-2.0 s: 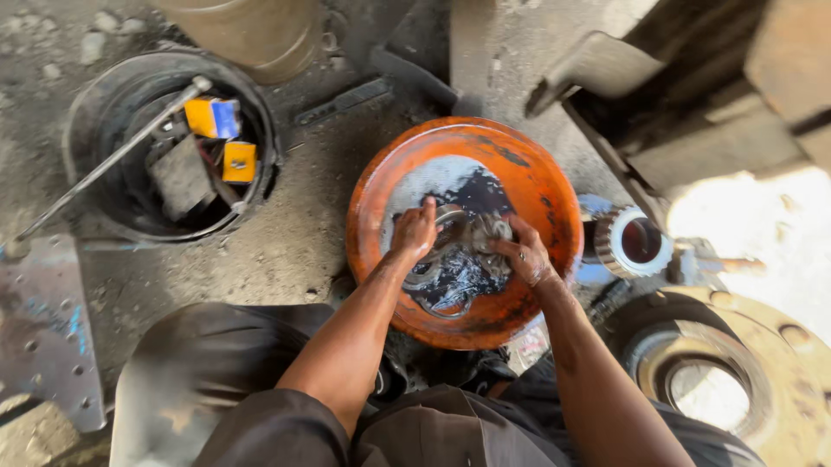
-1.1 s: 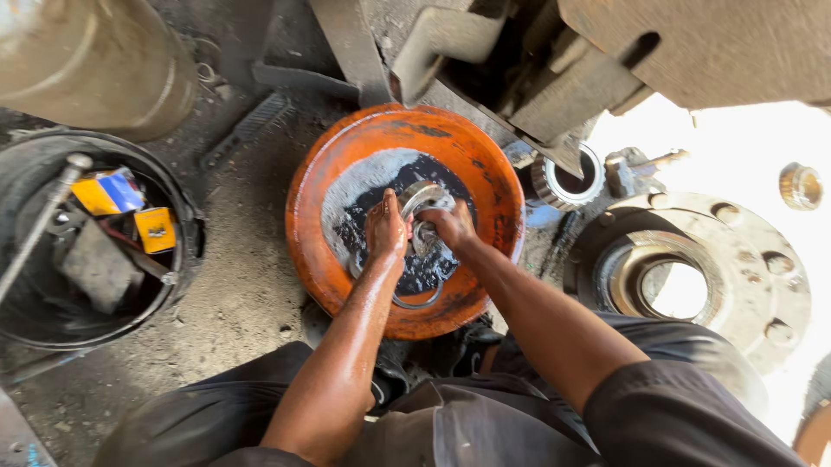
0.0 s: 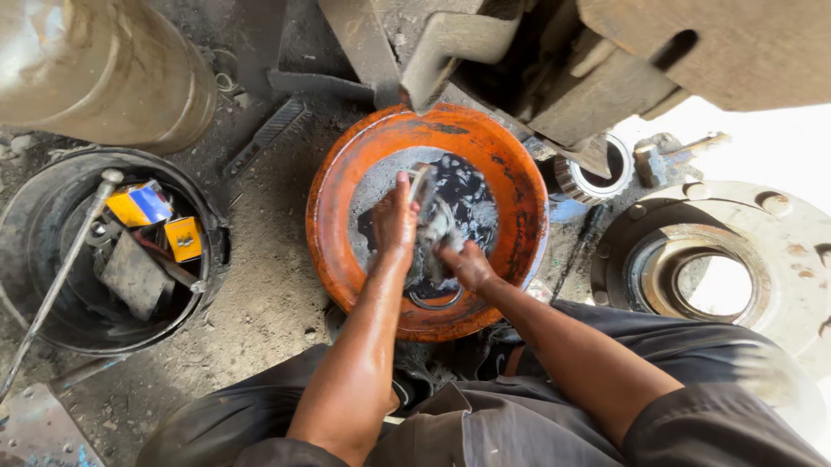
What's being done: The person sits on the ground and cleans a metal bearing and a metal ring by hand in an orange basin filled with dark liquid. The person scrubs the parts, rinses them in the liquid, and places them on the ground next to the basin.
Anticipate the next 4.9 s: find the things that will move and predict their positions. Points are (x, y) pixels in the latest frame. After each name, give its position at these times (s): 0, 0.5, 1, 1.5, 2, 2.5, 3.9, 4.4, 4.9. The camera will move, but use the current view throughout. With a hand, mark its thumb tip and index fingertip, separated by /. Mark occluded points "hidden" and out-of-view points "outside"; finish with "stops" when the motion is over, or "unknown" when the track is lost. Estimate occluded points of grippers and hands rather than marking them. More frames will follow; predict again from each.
tapered roller bearing: (595, 166) (583, 166) (594, 158) (610, 132) (464, 200) (446, 264) (444, 255) stops
flat metal ring: (419, 189) (389, 191) (401, 186) (405, 189) (379, 190) hidden (597, 149) (596, 139) (539, 174)
wet gray rag: (438, 233) (438, 253) stops
left hand: (399, 176)/(412, 205) (375, 163)/(387, 200) (385, 174)/(394, 211) (387, 170)/(395, 209) (379, 163)/(393, 197) (403, 168)/(407, 205) (432, 178)/(425, 184) (434, 194)/(426, 198) (417, 221)/(402, 227)
right hand: (431, 248)/(439, 261) (575, 164)/(584, 149) (552, 189)/(579, 177) (594, 151)/(608, 148) (482, 223)/(484, 197) (460, 304)/(453, 281) (567, 172)/(586, 171) (561, 176)/(575, 161) (458, 260)/(449, 246)

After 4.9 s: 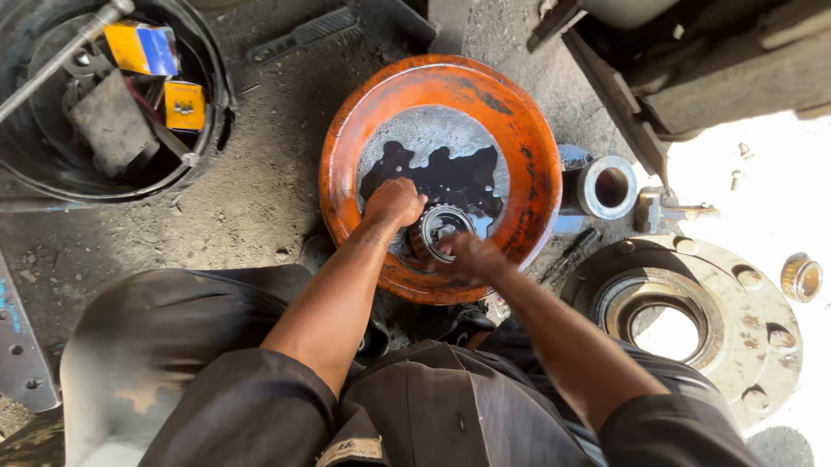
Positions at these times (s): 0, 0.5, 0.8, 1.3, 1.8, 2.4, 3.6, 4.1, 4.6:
tapered roller bearing: (443, 233) (432, 230) (472, 223) (490, 212) (476, 217) (492, 169) (445, 183) stops
left hand: (426, 194)/(407, 195) (410, 191)/(394, 196) (400, 196)/(389, 197) (392, 203)/(389, 198) (386, 204)/(386, 197) (411, 201)/(407, 189) (398, 161)/(403, 158) (423, 142)/(432, 143) (407, 168)/(414, 177)
right hand: (449, 247)/(446, 230) (432, 262)/(438, 248) (464, 238)/(466, 229) (477, 232)/(481, 218) (466, 232)/(471, 220) (505, 175)/(520, 154) (431, 205)/(424, 210) (407, 228)/(417, 223) (460, 248)/(471, 234)

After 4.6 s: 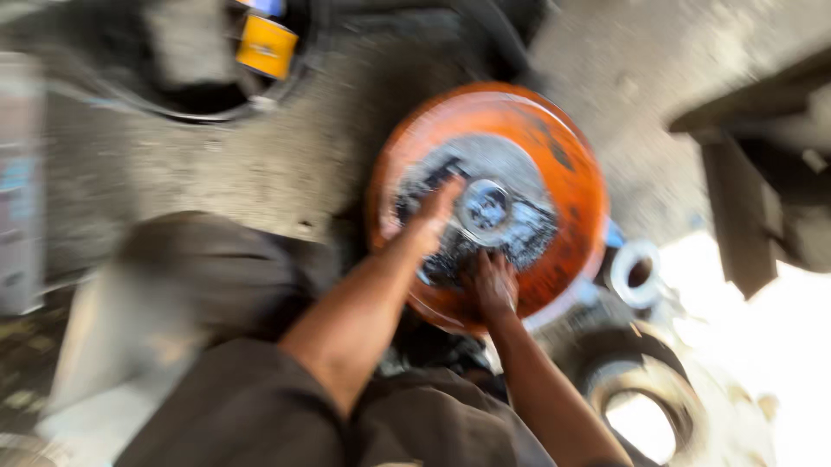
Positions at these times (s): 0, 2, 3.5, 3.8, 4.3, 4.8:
notched metal lock ring: hidden hidden (536, 257) (527, 251) (518, 246) (609, 276)
left hand: (463, 179)/(456, 187) (480, 187)/(482, 205) (495, 215)/(485, 218) (482, 209)/(478, 217) (481, 201)/(474, 212) (465, 230)/(451, 220)
right hand: (471, 268)/(483, 259) (482, 281)/(492, 270) (530, 262)/(516, 255) (533, 254)/(514, 250) (528, 260)/(516, 254) (590, 271)/(581, 268)

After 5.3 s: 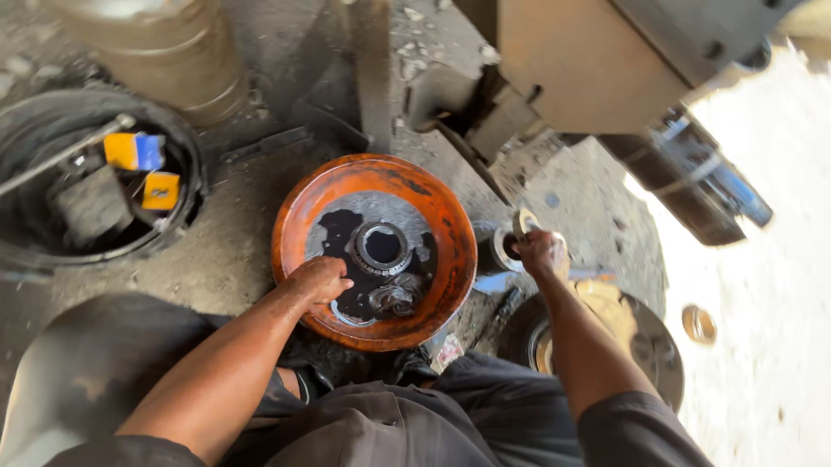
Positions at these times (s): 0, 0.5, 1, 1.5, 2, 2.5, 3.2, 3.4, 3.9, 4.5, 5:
notched metal lock ring: (526, 227) (517, 244) (531, 238) stops
wet gray rag: (395, 296) (395, 296) (395, 296) (407, 294) (399, 286) (393, 279) (395, 280) (396, 282) (397, 293) (428, 296) (424, 307)
left hand: (352, 287)/(344, 278) (351, 288)/(342, 277) (349, 291)/(334, 286) (359, 283)/(352, 268) (360, 276)/(351, 261) (349, 268)/(337, 257) (348, 270)/(337, 261) (353, 271)/(341, 261) (366, 284)/(356, 273) (388, 286)/(371, 280) (373, 297)/(374, 288)
right hand: (516, 249)/(524, 248) (512, 258)/(512, 254) (478, 262)/(469, 257) (432, 304)/(427, 278) (425, 310)/(421, 292) (416, 306)/(413, 291) (415, 305)/(417, 281) (419, 303)/(419, 275) (419, 313)/(426, 275) (439, 324)/(440, 304) (424, 323)/(419, 313)

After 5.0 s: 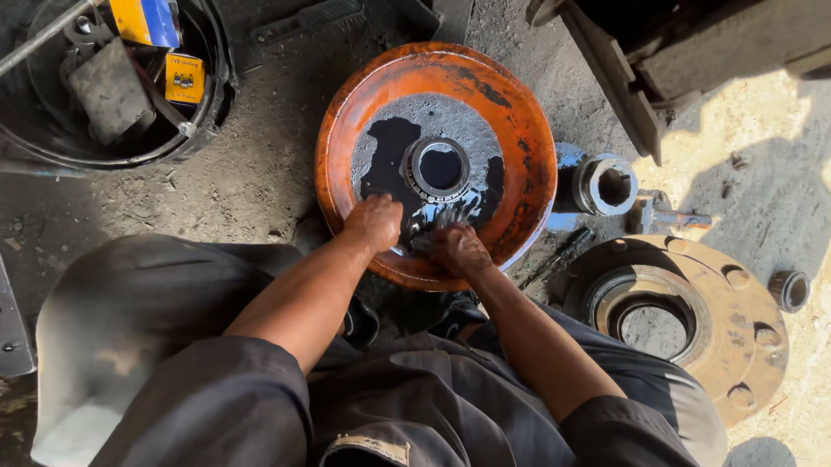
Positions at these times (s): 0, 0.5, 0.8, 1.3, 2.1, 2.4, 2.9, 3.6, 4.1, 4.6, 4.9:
tapered roller bearing: (438, 170) (418, 171) (419, 169) (408, 186) (396, 196) (401, 186) (421, 180) (419, 172) (455, 192) (458, 218) (441, 216)
wet gray rag: (441, 231) (464, 200) (430, 240) (449, 210) (431, 221) (446, 207) (458, 167) (459, 207) (440, 244) hidden hidden
left hand: (392, 223)/(393, 212) (417, 212)/(418, 200) (418, 205)/(417, 204) (410, 176)/(409, 189) (394, 167)/(408, 188) (400, 155)/(420, 176) (454, 160)/(463, 168) (442, 171)/(438, 183) (464, 168)/(455, 168) (430, 179)/(421, 184) (418, 176)/(409, 177)
right hand: (442, 251)/(438, 240) (450, 231)/(466, 189) (440, 238)/(442, 225) (446, 242)/(450, 197) (437, 226)/(433, 207) (464, 185)/(431, 179) (469, 144)/(451, 129) (474, 176)/(457, 184) (496, 198)/(473, 199) (491, 187)/(475, 188) (476, 189)/(466, 192)

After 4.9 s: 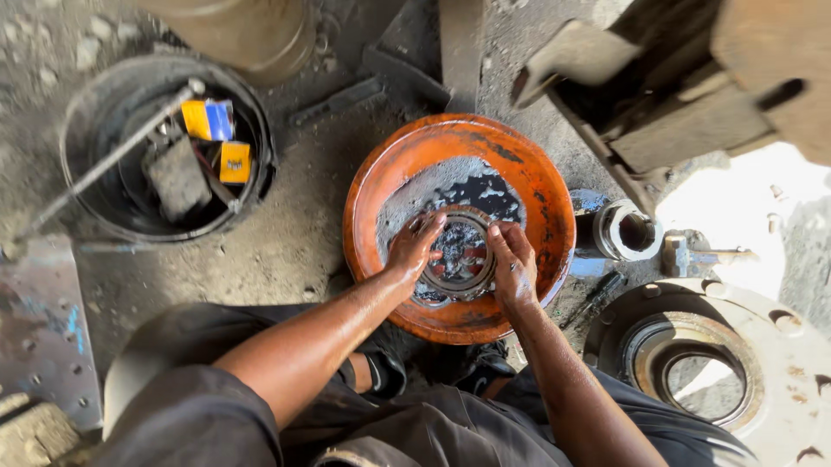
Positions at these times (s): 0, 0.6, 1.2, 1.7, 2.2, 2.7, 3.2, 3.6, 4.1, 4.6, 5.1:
tapered roller bearing: (458, 252) (456, 253) (462, 258) (439, 244) (445, 259) (442, 255) (443, 254) (443, 257) (440, 258) stops
small thin metal pick: hidden hidden hidden hidden hidden (491, 227) (464, 226) (457, 231) (452, 231) stops
left hand: (443, 216)/(437, 216) (446, 221)/(442, 229) (455, 223)/(454, 245) (460, 238)/(435, 259) (447, 215)/(438, 245) (436, 208)/(440, 238) (430, 206)/(444, 232) (433, 208)/(447, 233) (431, 209)/(444, 233) (434, 212)/(447, 237) (439, 214)/(449, 242)
right hand: (497, 228)/(488, 231) (499, 230)/(485, 232) (504, 228)/(482, 227) (499, 270)/(501, 266) (494, 243)/(498, 235) (496, 233)/(503, 234) (462, 226)/(467, 223) (463, 228)/(462, 226) (458, 230)/(458, 228) stops

